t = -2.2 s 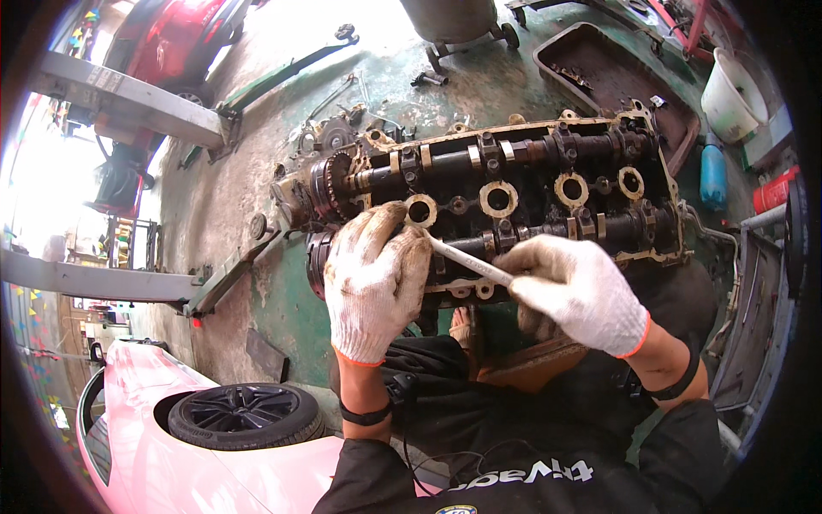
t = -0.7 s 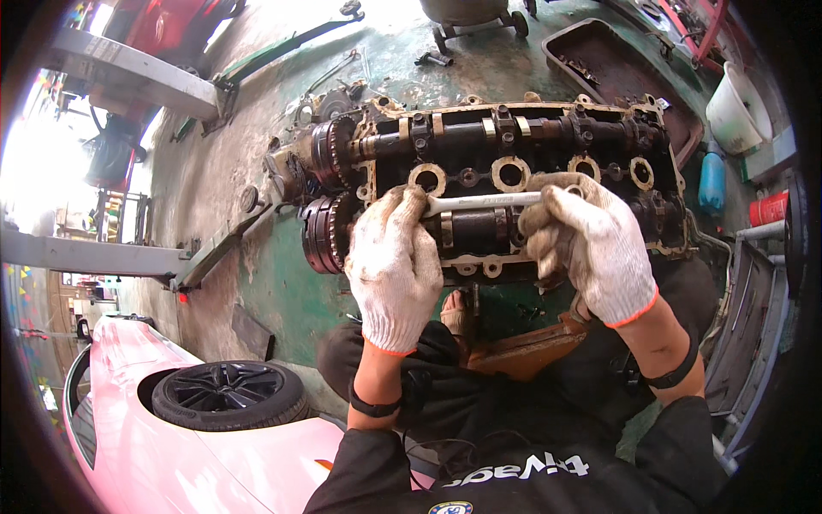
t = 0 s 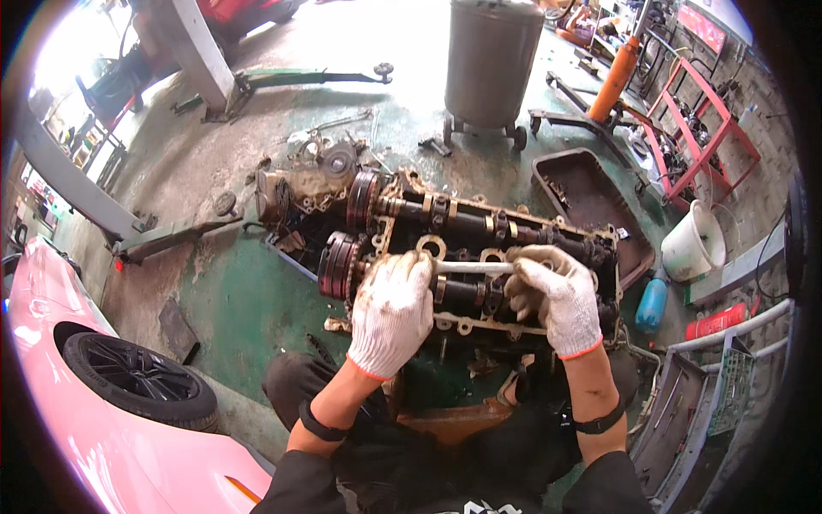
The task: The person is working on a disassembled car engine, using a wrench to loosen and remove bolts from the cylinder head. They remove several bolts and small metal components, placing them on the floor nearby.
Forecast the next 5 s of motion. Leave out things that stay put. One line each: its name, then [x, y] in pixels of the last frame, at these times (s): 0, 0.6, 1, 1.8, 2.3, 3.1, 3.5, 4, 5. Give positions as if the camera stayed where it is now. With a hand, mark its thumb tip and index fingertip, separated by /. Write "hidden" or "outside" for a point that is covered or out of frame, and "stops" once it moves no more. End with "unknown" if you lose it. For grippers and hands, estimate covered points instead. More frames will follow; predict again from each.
silver combination wrench: [485, 267] [499, 271] [456, 311] [505, 260] [479, 308] [437, 319] [487, 280] [483, 289] [440, 323]
right hand: [524, 262]/[513, 258] [550, 289]/[537, 278] [487, 344]/[476, 331] [551, 271]/[536, 264] [509, 332]/[502, 314] [449, 354]/[440, 342] [533, 284]/[523, 271] [525, 309]/[518, 296] [441, 384]/[439, 360]

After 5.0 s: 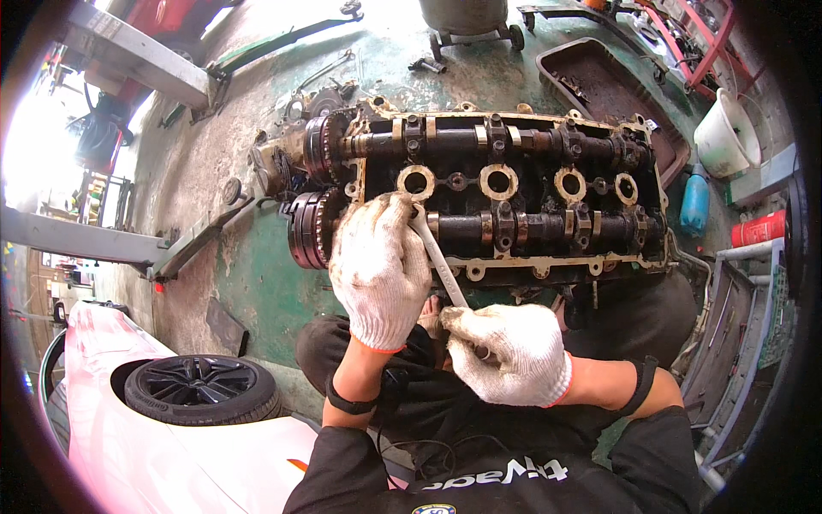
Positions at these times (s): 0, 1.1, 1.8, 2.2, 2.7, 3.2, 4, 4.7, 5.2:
silver combination wrench: [444, 272] [485, 202] [464, 163] [465, 142] [414, 134] [328, 236] [486, 219] [484, 128] [401, 139]
left hand: [405, 231]/[401, 198] [402, 230]/[400, 196] [389, 244]/[388, 213] [416, 263]/[416, 237] [451, 275]/[451, 254] [461, 288]/[461, 247] [452, 281]/[458, 252] [391, 270]/[368, 257] [362, 241]/[314, 212]
right hand: [458, 345]/[448, 320] [552, 179]/[522, 184] [502, 114]/[501, 126] [456, 86]/[463, 99] [357, 99]/[380, 82] [328, 246]/[319, 220] [523, 256]/[511, 233] [486, 82]/[491, 86] [358, 121]/[379, 102]

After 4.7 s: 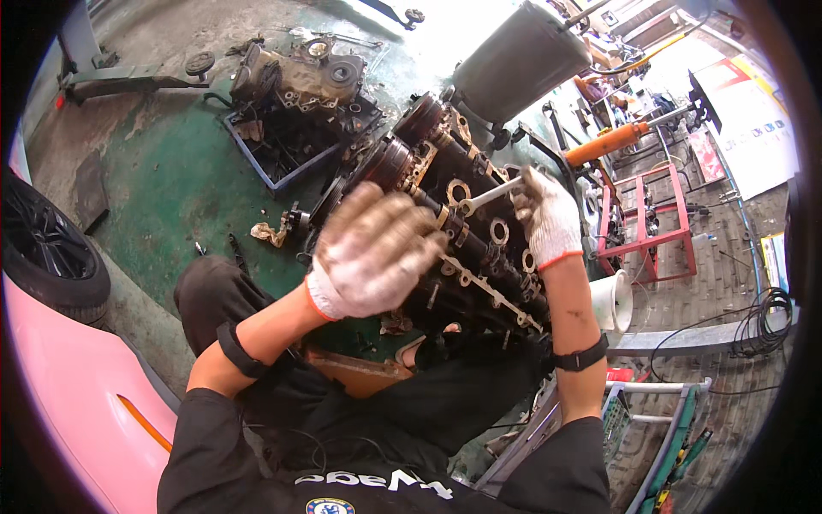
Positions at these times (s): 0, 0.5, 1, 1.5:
silver combination wrench: [497, 191] [462, 158] [443, 250] [505, 237]
left hand: [413, 242]/[433, 222] [377, 203]/[353, 148] stops
right hand: [525, 169]/[523, 173] [454, 122]/[466, 122] [429, 278]/[427, 243] [552, 243]/[517, 241]

